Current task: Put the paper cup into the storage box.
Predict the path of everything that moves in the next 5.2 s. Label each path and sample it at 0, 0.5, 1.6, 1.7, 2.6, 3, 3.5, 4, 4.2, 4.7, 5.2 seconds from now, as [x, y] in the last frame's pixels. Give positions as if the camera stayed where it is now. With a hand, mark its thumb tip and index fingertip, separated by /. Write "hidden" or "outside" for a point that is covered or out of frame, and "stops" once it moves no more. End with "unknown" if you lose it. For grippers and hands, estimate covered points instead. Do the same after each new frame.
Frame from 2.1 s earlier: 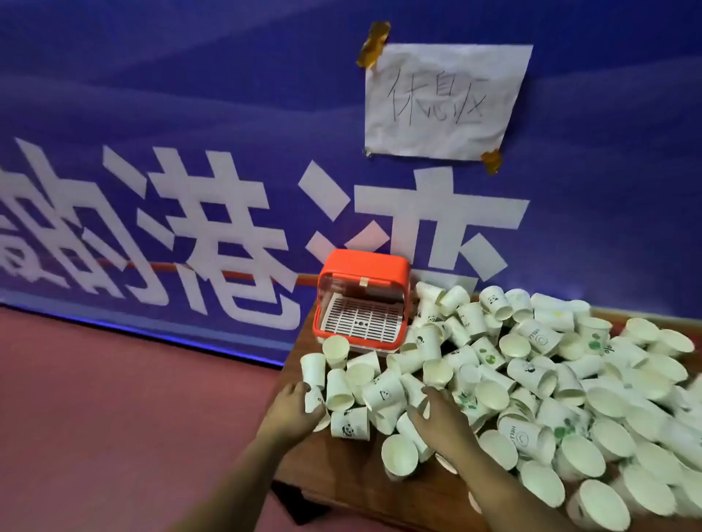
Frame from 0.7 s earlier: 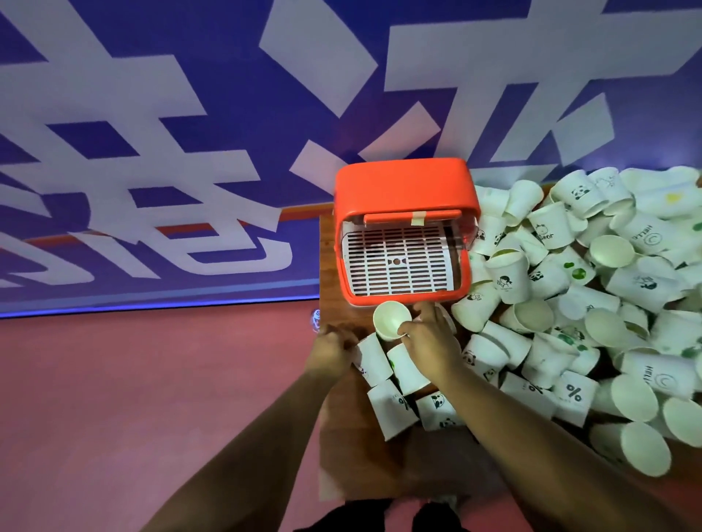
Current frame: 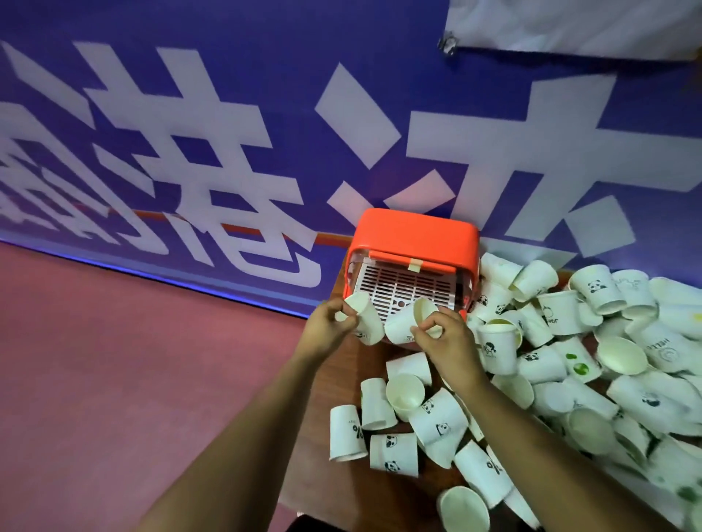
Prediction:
white paper cup: [364, 318] [368, 296] hidden hidden hidden hidden hidden hidden hidden hidden hidden
white paper cup: [411, 321] [429, 310] [362, 298] [361, 301] [361, 306] [361, 306] [361, 306] [361, 306] [361, 306] [361, 306] hidden
paper cup with percent sign: [347, 432] [347, 432] [347, 432] [347, 432] [347, 432] [347, 437] [340, 443] [311, 369] [311, 331] [312, 296] [331, 293]
paper cup with green leaves: [405, 396] [405, 396] [405, 396] [405, 396] [403, 390] [404, 393] [403, 384] [397, 350] [391, 329] [371, 300] [364, 306]
left hand: [356, 320]/[353, 323] [374, 311]/[360, 279] [356, 303]/[358, 285] [354, 313]/[356, 289] [335, 378]/[337, 365] [328, 441]/[360, 415] [324, 443]/[341, 416] [308, 382]/[312, 349] [312, 337]/[300, 307] [315, 302]/[301, 281] [335, 304]/[327, 285]
right hand: [412, 334]/[421, 339] [421, 324]/[447, 300] [354, 314]/[374, 280] [356, 317]/[371, 283] [388, 388]/[407, 350] [393, 412]/[397, 367] [395, 397]/[405, 356] [389, 359]/[404, 324] [382, 335]/[397, 302] [360, 310]/[379, 278] [363, 302]/[371, 285]

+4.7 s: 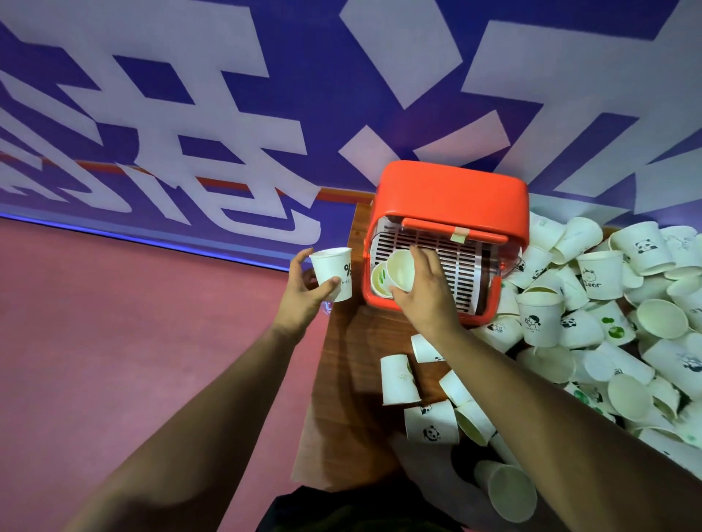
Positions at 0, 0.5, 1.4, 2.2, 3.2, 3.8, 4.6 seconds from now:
paper cup with percent sign: [332, 273] [356, 269] [407, 261] [393, 275] [393, 278] hidden hidden
paper cup with green print: [399, 380] [399, 380] [399, 380] [399, 380] [386, 373] [332, 325] [361, 285]
white paper cup: [428, 348] [428, 348] [428, 348] [428, 348] [434, 342] [401, 273] [389, 282]
left hand: [337, 281]/[315, 255] [363, 283]/[347, 258] [392, 281]/[382, 243] [378, 290]/[372, 259] [394, 360]/[380, 358] [327, 311]/[338, 314] [361, 289]/[351, 279]
right hand: [392, 287]/[412, 249] [396, 279]/[401, 256] [403, 277]/[418, 244] [400, 297]/[415, 261] [440, 352]/[448, 350] [394, 291]/[409, 273] [380, 311]/[377, 269]

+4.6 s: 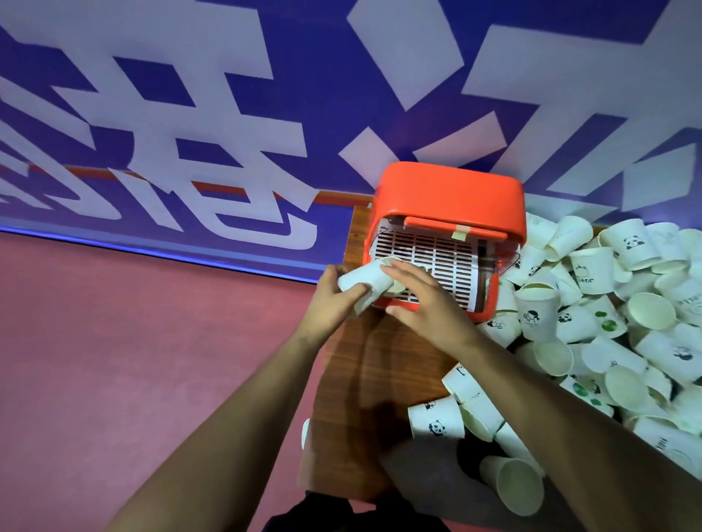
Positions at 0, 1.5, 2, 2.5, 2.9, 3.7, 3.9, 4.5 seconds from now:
paper cup with green print: [367, 283] [391, 276] [391, 276] [391, 276] [391, 276] hidden hidden hidden
paper cup with panda print: [435, 420] [435, 420] [439, 420] [437, 420] [419, 413] [360, 300] [343, 292] [356, 276]
paper cup with black print: [483, 416] [483, 416] [478, 411] [472, 416] [468, 411] [408, 272] [398, 268] [393, 274]
left hand: [368, 287]/[356, 278] [380, 297]/[374, 277] [449, 412]/[428, 388] [444, 440]/[437, 395] [427, 441]/[411, 392] [379, 324]/[357, 295] [357, 314]/[337, 285] [362, 300]/[348, 266]
right hand: [387, 309]/[383, 267] [438, 298]/[438, 282] [487, 414]/[490, 374] [509, 423]/[470, 407] [495, 421]/[461, 398] [420, 296]/[432, 260] [408, 286]/[419, 254] [403, 282]/[409, 263]

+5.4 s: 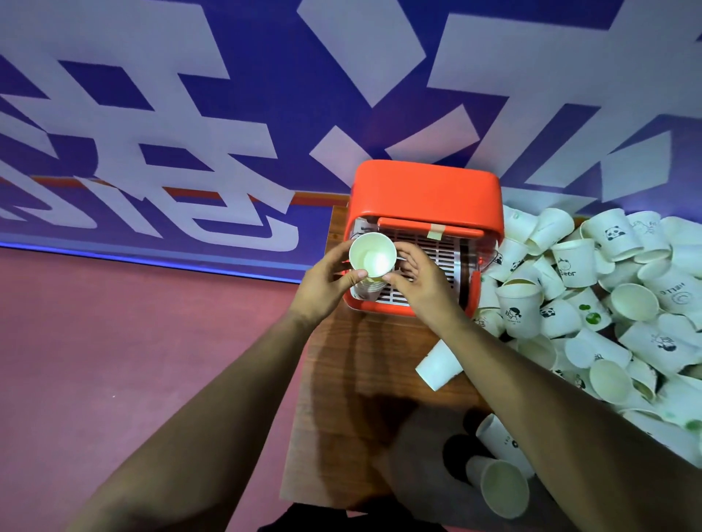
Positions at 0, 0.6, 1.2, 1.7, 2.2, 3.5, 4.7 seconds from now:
paper cup with panda print: [373, 259] [370, 271] [367, 272] [367, 272] [367, 272] hidden hidden
paper cup with bear print: [440, 365] [440, 365] [440, 365] [446, 359] [439, 346] [374, 274] hidden
paper cup with blue logo: [500, 377] [500, 377] [500, 377] [487, 372] [491, 372] [427, 281] [373, 275]
left hand: [367, 274]/[359, 242] [365, 282]/[355, 254] [427, 347]/[422, 341] [454, 373]/[435, 337] [451, 352]/[431, 310] [380, 294]/[363, 248] [348, 277]/[348, 264]
right hand: [383, 277]/[388, 246] [384, 284]/[390, 254] [494, 345]/[497, 325] [486, 388]/[499, 364] [490, 385]/[496, 353] [431, 284]/[443, 261] [370, 294]/[399, 248]

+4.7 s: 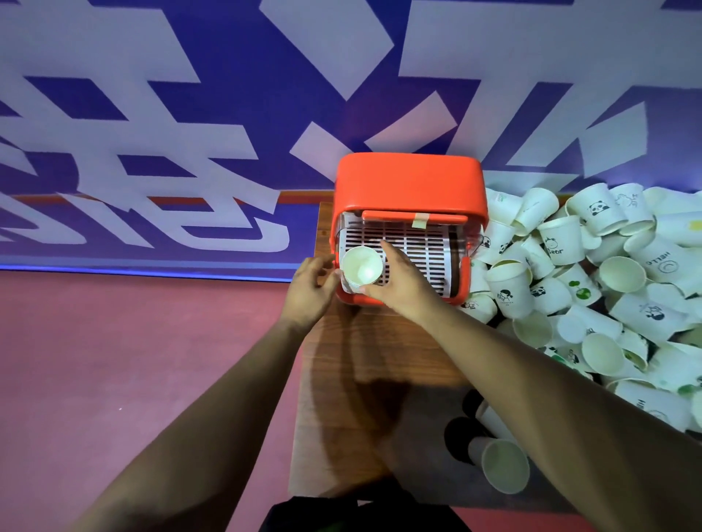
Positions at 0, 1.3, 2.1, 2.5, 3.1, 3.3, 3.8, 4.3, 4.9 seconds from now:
white paper cup: [500, 463] [496, 462] [428, 411] [371, 319] [350, 255] [358, 257] [360, 269] hidden hidden
paper cup with percent sign: [496, 421] [496, 421] [497, 415] [472, 366] [448, 302] [438, 293] [402, 259] [362, 267] [359, 267]
left hand: [338, 272]/[336, 259] [493, 501]/[493, 436] [442, 442]/[421, 394] [389, 339]/[358, 304] [366, 270]/[334, 247] [375, 270]/[344, 244] [378, 291]/[350, 247] [342, 267]/[339, 252] [340, 297]/[334, 286]
right hand: [359, 287]/[385, 239] [530, 482]/[512, 473] [504, 430]/[506, 426] [483, 379]/[500, 391] [460, 303]/[466, 304] [449, 295]/[458, 281] [402, 276]/[426, 235] [363, 286]/[366, 241] [397, 298]/[411, 269]

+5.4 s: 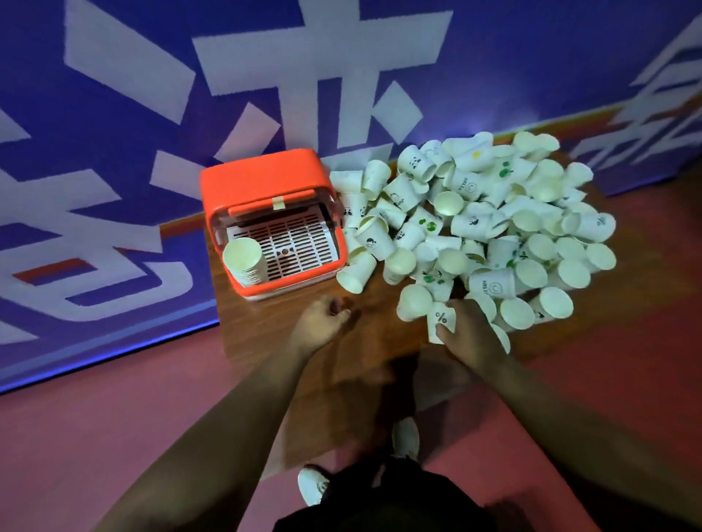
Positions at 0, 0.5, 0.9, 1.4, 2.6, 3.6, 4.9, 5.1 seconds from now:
white paper cup: [414, 302] [418, 299] [418, 302] [397, 300] [232, 245] hidden hidden hidden
white paper cup: [497, 339] [499, 339] [498, 339] [490, 309] [296, 212] [234, 247] [238, 224] [239, 224]
left hand: [349, 310]/[343, 311] [435, 317]/[415, 275] [436, 316]/[420, 281] [415, 310]/[394, 279] [246, 251]/[211, 232] [224, 256]/[232, 254] [248, 253]/[240, 230] [251, 256]/[243, 231]
right hand: [438, 332]/[448, 312] [482, 355]/[504, 336] [484, 363]/[496, 335] [471, 326]/[488, 295] [291, 232]/[302, 194] [244, 268]/[241, 229] [247, 241]/[259, 238] [249, 238]/[258, 237]

